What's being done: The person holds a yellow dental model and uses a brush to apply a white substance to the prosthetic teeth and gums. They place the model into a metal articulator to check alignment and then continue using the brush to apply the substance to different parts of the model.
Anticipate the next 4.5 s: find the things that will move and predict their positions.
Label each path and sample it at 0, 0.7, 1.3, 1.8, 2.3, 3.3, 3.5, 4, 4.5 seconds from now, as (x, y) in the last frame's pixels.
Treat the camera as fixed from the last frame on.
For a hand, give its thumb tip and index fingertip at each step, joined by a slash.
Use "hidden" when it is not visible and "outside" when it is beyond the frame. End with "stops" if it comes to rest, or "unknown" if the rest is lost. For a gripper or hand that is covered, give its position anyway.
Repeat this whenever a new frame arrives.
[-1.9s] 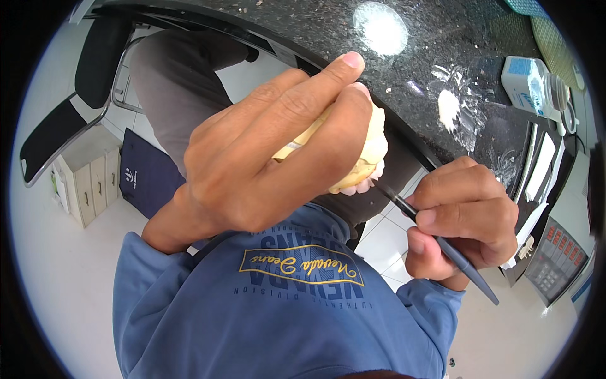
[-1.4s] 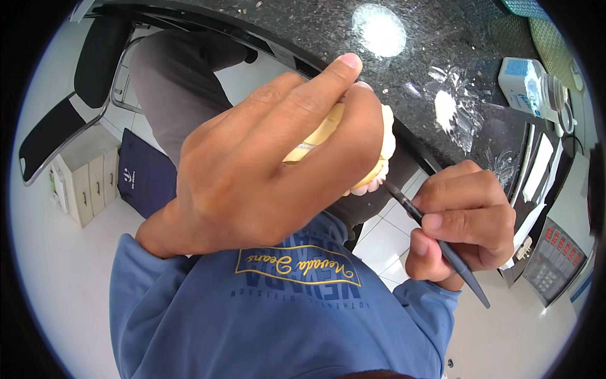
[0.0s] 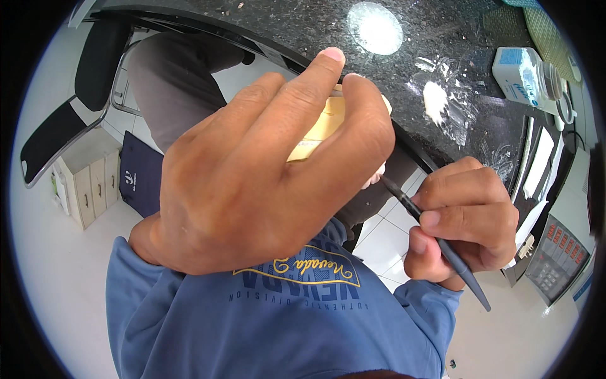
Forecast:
yellow dental model in articulator: (329, 129) (330, 129) (331, 128) (331, 129) (332, 128) (345, 150) (345, 150) (346, 149) (336, 149)
dark-handled fine brush: (438, 239) (438, 238) (438, 239) (441, 240) (436, 240) (431, 238) (429, 237) (435, 238) (505, 213)
right hand: (401, 228)/(429, 218) (405, 227)/(432, 215) (409, 228)/(433, 217) (408, 230)/(431, 221) (404, 230)/(429, 221) (399, 230)/(425, 218) (396, 230)/(423, 217) (396, 233)/(431, 217) (489, 196)/(508, 175)

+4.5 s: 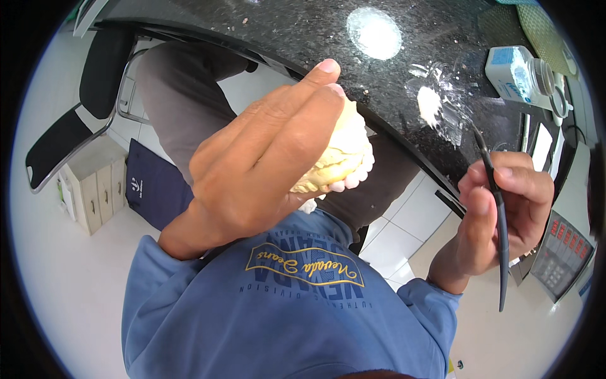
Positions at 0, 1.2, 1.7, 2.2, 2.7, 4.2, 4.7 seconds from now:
yellow dental model in articulator: (336, 153) (322, 147) (331, 156) (333, 156) (333, 156) hidden (336, 157)
dark-handled fine brush: (499, 208) (498, 189) (431, 219) (428, 220) stops
left hand: (343, 145)/(328, 78) (338, 155)/(319, 82) (341, 151)/(337, 88) (347, 160)/(335, 90) (345, 156)/(337, 89) unknown
right hand: (483, 192)/(501, 172) (475, 141)/(480, 152) (405, 229)/(432, 202) (398, 220)/(424, 197) (393, 221)/(424, 199) (389, 227)/(419, 205) (388, 226)/(421, 204)

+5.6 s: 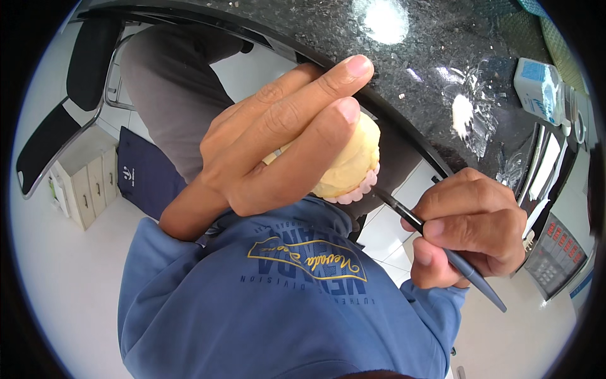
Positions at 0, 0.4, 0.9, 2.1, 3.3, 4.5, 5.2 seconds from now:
yellow dental model in articulator: (346, 163) (346, 163) (346, 162) (333, 154) (344, 158) stops
dark-handled fine brush: (441, 246) (441, 243) (440, 244) (510, 206) (440, 239) stops
left hand: (359, 130)/(346, 102) (356, 128)/(347, 99) (351, 131)/(347, 100) (334, 144)/(345, 88) (348, 138)/(351, 88) (350, 144)/(358, 88) (350, 148)/(356, 87)
right hand: (411, 243)/(443, 227) (405, 242)/(440, 224) (405, 244)/(440, 226) (495, 158)/(500, 174) (408, 231)/(434, 214) (408, 232)/(437, 212) (402, 231)/(434, 213)

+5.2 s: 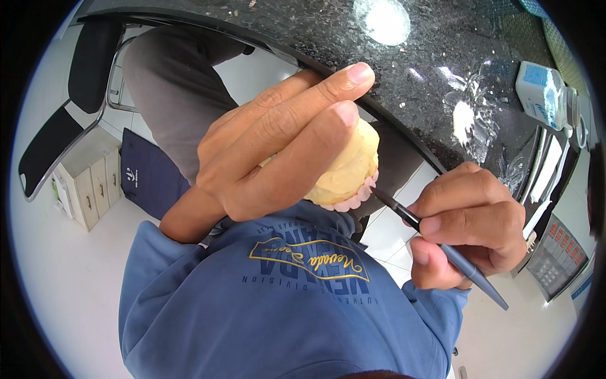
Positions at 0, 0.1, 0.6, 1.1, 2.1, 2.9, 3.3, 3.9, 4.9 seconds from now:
yellow dental model in articulator: (344, 166) (344, 167) (344, 167) (344, 167) (291, 153) (268, 133) (283, 147) (323, 164) (334, 165)
dark-handled fine brush: (440, 244) (437, 245) (435, 248) (436, 245) hidden hidden (541, 230) (506, 224) (506, 225)
left hand: (350, 154)/(354, 98) (352, 160)/(355, 98) (353, 178)/(356, 98) (356, 166)/(357, 97) (332, 143)/(308, 89) (308, 129)/(276, 63) (314, 139)/(286, 77) (327, 162)/(325, 98) (356, 172)/(349, 94)

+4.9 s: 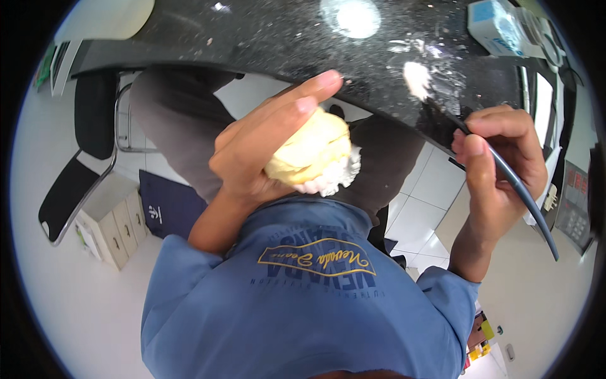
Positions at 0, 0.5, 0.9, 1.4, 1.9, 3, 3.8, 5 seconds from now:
yellow dental model in articulator: (312, 152) (315, 156) (323, 156) (323, 156) (323, 155) (321, 156) (325, 158) (336, 158)
dark-handled fine brush: (504, 171) (434, 211) (430, 215) (428, 217) (428, 215) (429, 207) (440, 211) (437, 214)
left hand: (337, 155)/(307, 88) (353, 154)/(318, 91) (359, 149)/(318, 93) (314, 153)/(318, 98) (316, 148)/(326, 94) (319, 153)/(319, 95) (329, 148)/(318, 93) (346, 169)/(326, 89)
right hand: (472, 135)/(478, 124) (413, 231)/(434, 194) (408, 220)/(424, 200) (405, 220)/(420, 202) (409, 219)/(424, 203) (408, 220)/(422, 195) (414, 225)/(439, 203) (417, 221)/(435, 205)

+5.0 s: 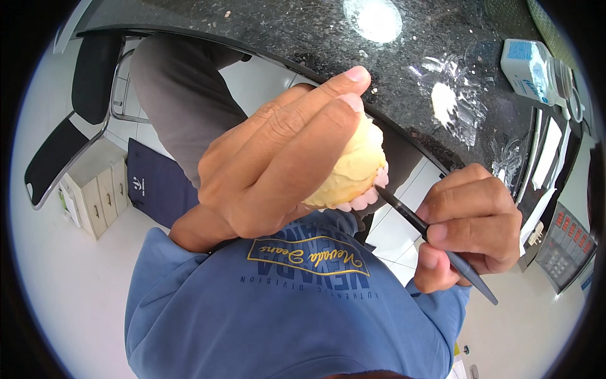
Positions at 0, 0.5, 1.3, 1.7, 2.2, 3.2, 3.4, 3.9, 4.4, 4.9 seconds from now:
yellow dental model in articulator: (348, 167) (348, 166) (325, 156) (317, 156) (320, 160) (329, 162) stops
dark-handled fine brush: (439, 241) (442, 240) (498, 217) (505, 203) (504, 194) (431, 232) (435, 223) (433, 228) (439, 224) (440, 223)
left hand: (353, 179)/(356, 94) (359, 181)/(355, 91) (363, 164)/(337, 96) (349, 166)/(330, 93) (353, 157)/(338, 93) (325, 154)/(346, 94) (324, 150)/(345, 90) (328, 148)/(349, 87) (330, 153)/(346, 88) (333, 154)/(347, 95)
right hand: (418, 244)/(440, 232) (421, 244)/(445, 233) (488, 193)/(495, 178) (488, 155)/(491, 159) (488, 149)/(492, 149) (395, 235)/(423, 208) (401, 231)/(426, 201) (397, 236)/(423, 207) (401, 238)/(426, 206) (405, 231)/(427, 203)

